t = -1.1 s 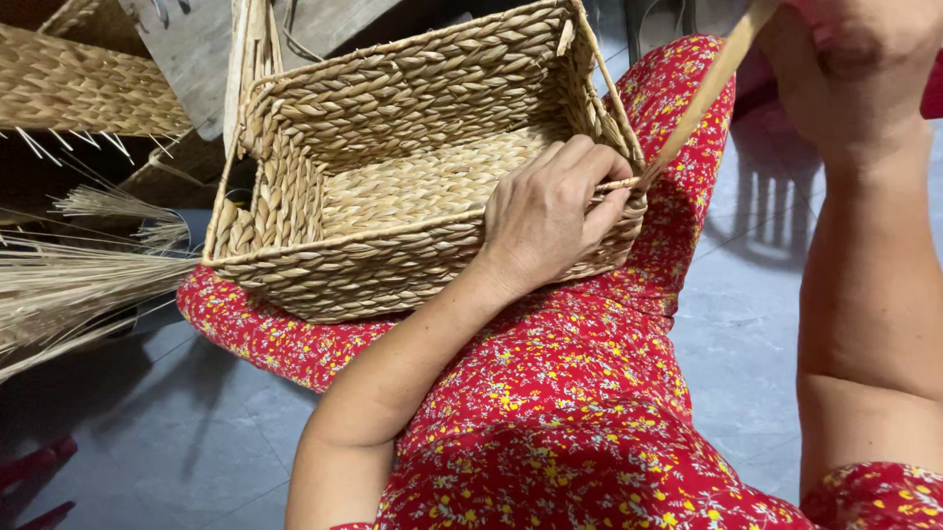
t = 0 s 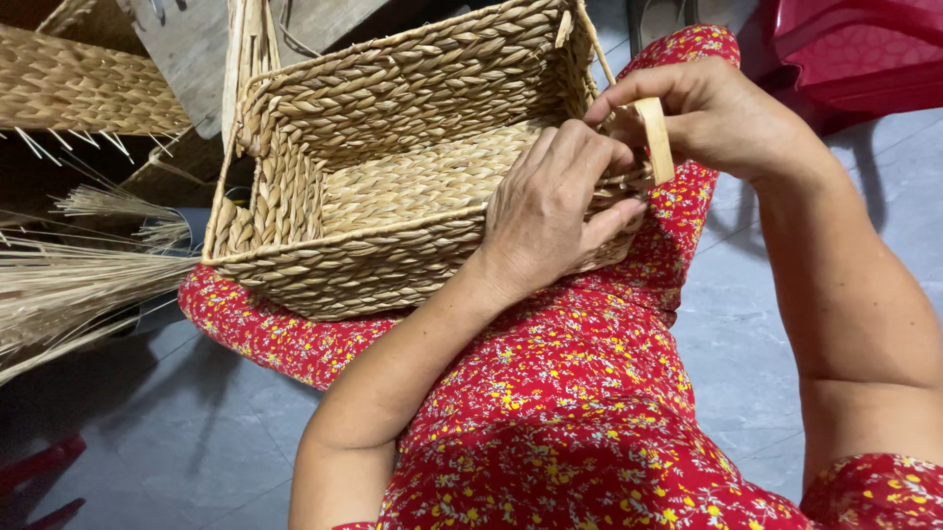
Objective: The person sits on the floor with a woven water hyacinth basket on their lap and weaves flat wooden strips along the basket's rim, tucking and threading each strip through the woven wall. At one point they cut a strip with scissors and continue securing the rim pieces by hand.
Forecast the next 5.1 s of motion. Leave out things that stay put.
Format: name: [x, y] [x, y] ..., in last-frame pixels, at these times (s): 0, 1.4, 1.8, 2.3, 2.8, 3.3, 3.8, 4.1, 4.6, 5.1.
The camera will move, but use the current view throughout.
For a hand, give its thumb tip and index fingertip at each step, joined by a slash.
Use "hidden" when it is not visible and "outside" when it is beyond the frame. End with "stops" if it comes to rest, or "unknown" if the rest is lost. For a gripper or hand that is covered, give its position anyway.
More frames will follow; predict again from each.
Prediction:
flat tan weaving strip: [654, 132] [627, 203] [695, 216] [689, 192] [696, 186] [679, 192] [667, 199] [664, 205] [566, 160] [595, 155]
left hand: [635, 209]/[616, 162] [624, 183]/[621, 156] [614, 189]/[612, 170] [595, 168]/[621, 161] [600, 167]/[628, 160] [614, 159]/[619, 146] [619, 164]/[609, 160] [629, 163]/[609, 168] [508, 160]/[486, 158] [581, 156]/[571, 149]
right hand: [620, 124]/[594, 115] [701, 242]/[685, 235] [774, 202]/[758, 201] [693, 156]/[687, 155] [681, 156]/[661, 153] [655, 147]/[646, 151] [642, 155]/[641, 154] [657, 166]/[644, 158] [663, 167]/[652, 143] [647, 185]/[662, 146]

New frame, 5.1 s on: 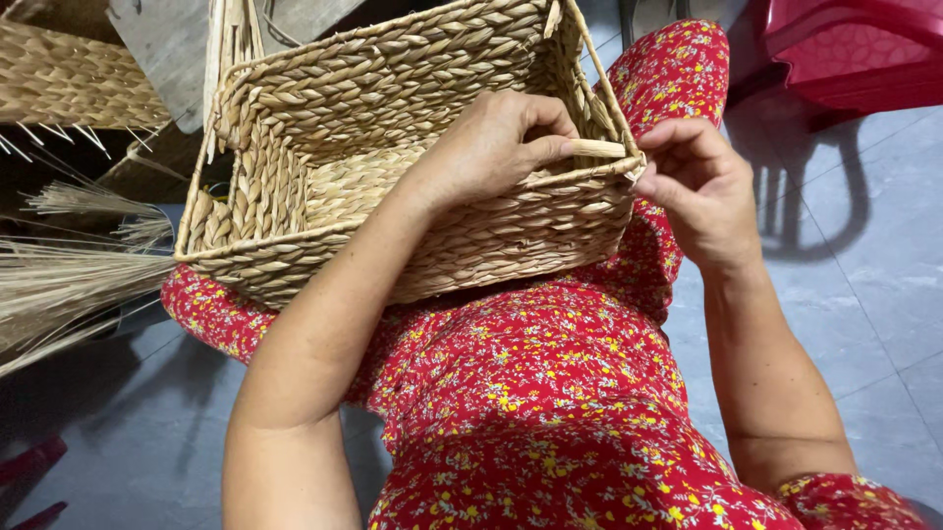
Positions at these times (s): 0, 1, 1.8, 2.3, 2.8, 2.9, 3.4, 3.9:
flat tan weaving strip: [589, 149] [570, 157] [579, 68] [620, 57] [613, 132] [613, 132] [601, 156] [605, 219]
left hand: [575, 150]/[565, 143] [541, 166]/[546, 154] [549, 202]/[566, 173] [565, 204]/[594, 169] [560, 207]/[595, 175] [562, 208]/[594, 175] [610, 182]/[608, 165] [583, 286]/[597, 275]
right hand: [643, 180]/[658, 140] [613, 143]/[601, 124] [601, 90]/[589, 82] [633, 49]/[616, 46] [648, 122]/[601, 110] [641, 127]/[597, 116] [612, 159]/[593, 144] [629, 172]/[619, 139]

